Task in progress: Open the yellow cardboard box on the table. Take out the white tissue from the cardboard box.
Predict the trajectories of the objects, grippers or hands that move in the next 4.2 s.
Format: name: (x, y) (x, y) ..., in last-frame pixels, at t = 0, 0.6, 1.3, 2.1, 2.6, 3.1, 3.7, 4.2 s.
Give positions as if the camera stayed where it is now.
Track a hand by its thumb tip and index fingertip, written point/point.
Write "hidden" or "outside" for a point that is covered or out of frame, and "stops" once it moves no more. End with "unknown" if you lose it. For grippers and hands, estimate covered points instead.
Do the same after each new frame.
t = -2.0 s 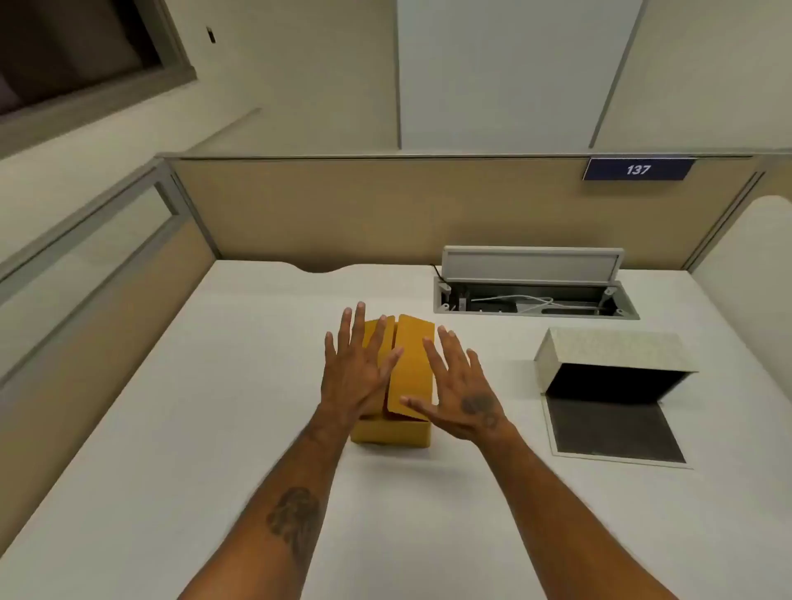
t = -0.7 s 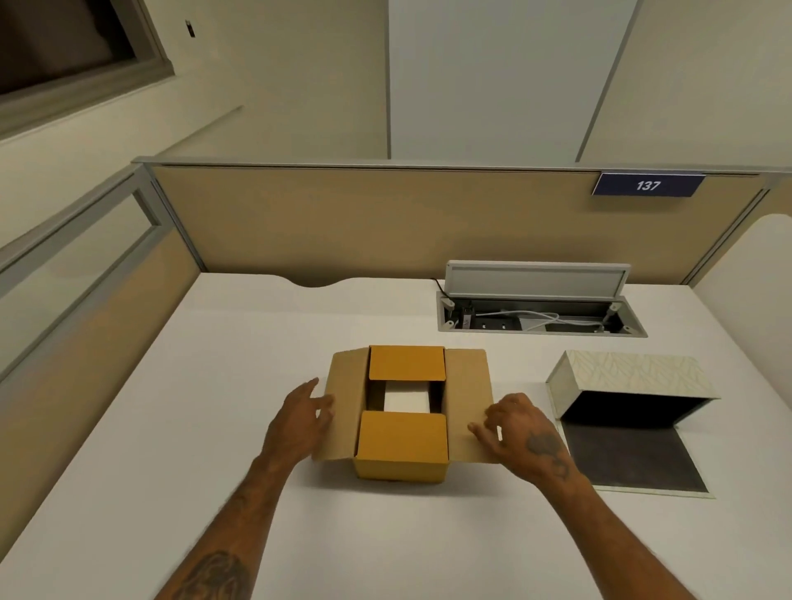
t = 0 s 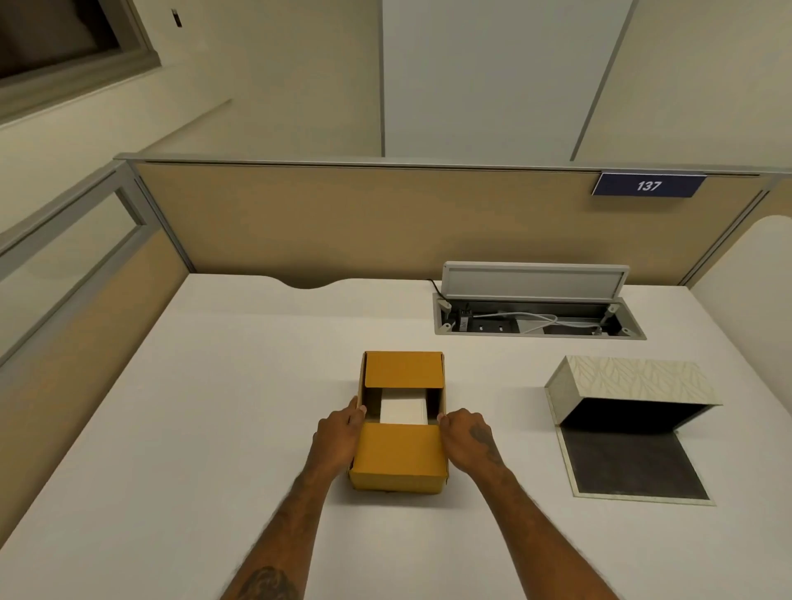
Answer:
left hand: (359, 404)/(359, 412) (392, 454)/(373, 396) (394, 487)/(386, 467) (369, 506)/(380, 489) (389, 474)/(380, 439) (369, 407)/(356, 371) stops
right hand: (444, 412)/(447, 439) (428, 388)/(438, 361) (442, 333)/(436, 327) unknown

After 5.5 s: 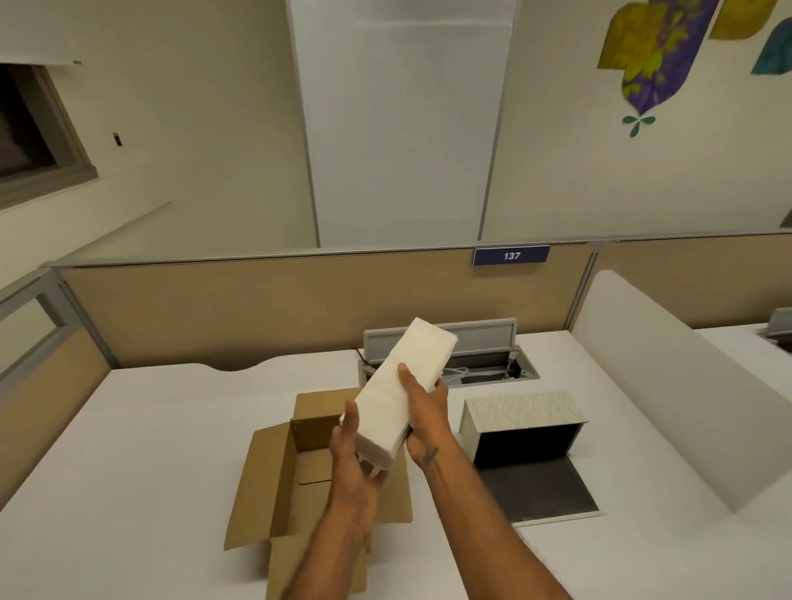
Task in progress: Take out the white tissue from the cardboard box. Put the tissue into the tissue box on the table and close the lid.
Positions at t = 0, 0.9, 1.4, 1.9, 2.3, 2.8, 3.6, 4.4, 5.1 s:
white tissue stack: (400, 390) (542, 429) (548, 449) (551, 467) (544, 465) (538, 466) (538, 465) (539, 464) hidden
patterned cream tissue box: (525, 445) (525, 445) (525, 445) (525, 445) (525, 445) (525, 445) (525, 445) (528, 425) (546, 464)
left hand: (358, 407)/(361, 413) (488, 420)/(480, 424) (493, 443)/(492, 442) (509, 472)/(517, 469) (503, 467)/(497, 463) (495, 463)/(481, 458) (492, 452)/(477, 457) (493, 412)/(473, 397) (520, 480)/(494, 439)
right hand: (397, 370)/(416, 373) (596, 408)/(589, 409) (602, 439)/(589, 440) (599, 454)/(585, 464) (591, 452)/(579, 462) (584, 451)/(576, 455) (585, 439)/(577, 447) (568, 405)/(569, 386) (599, 471)/(583, 431)

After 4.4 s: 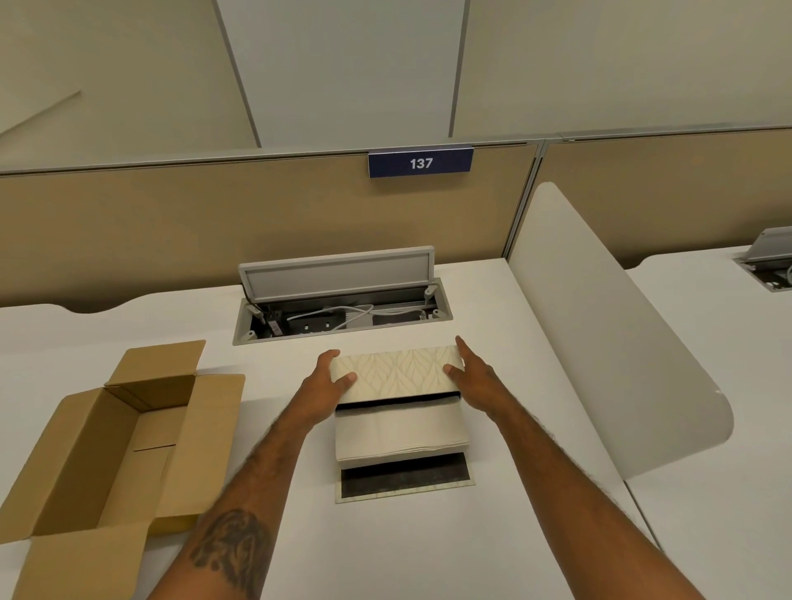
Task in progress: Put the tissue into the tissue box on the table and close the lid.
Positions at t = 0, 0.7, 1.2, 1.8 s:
patterned cream tissue box: (397, 386) (401, 440) (403, 452) (403, 454)
left hand: (352, 373)/(338, 352) (361, 458)/(345, 407) (362, 495)/(346, 435) (362, 497)/(340, 438)
right hand: (447, 364)/(459, 338) (463, 445)/(454, 398) (469, 478)/(465, 430) (453, 495)/(464, 438)

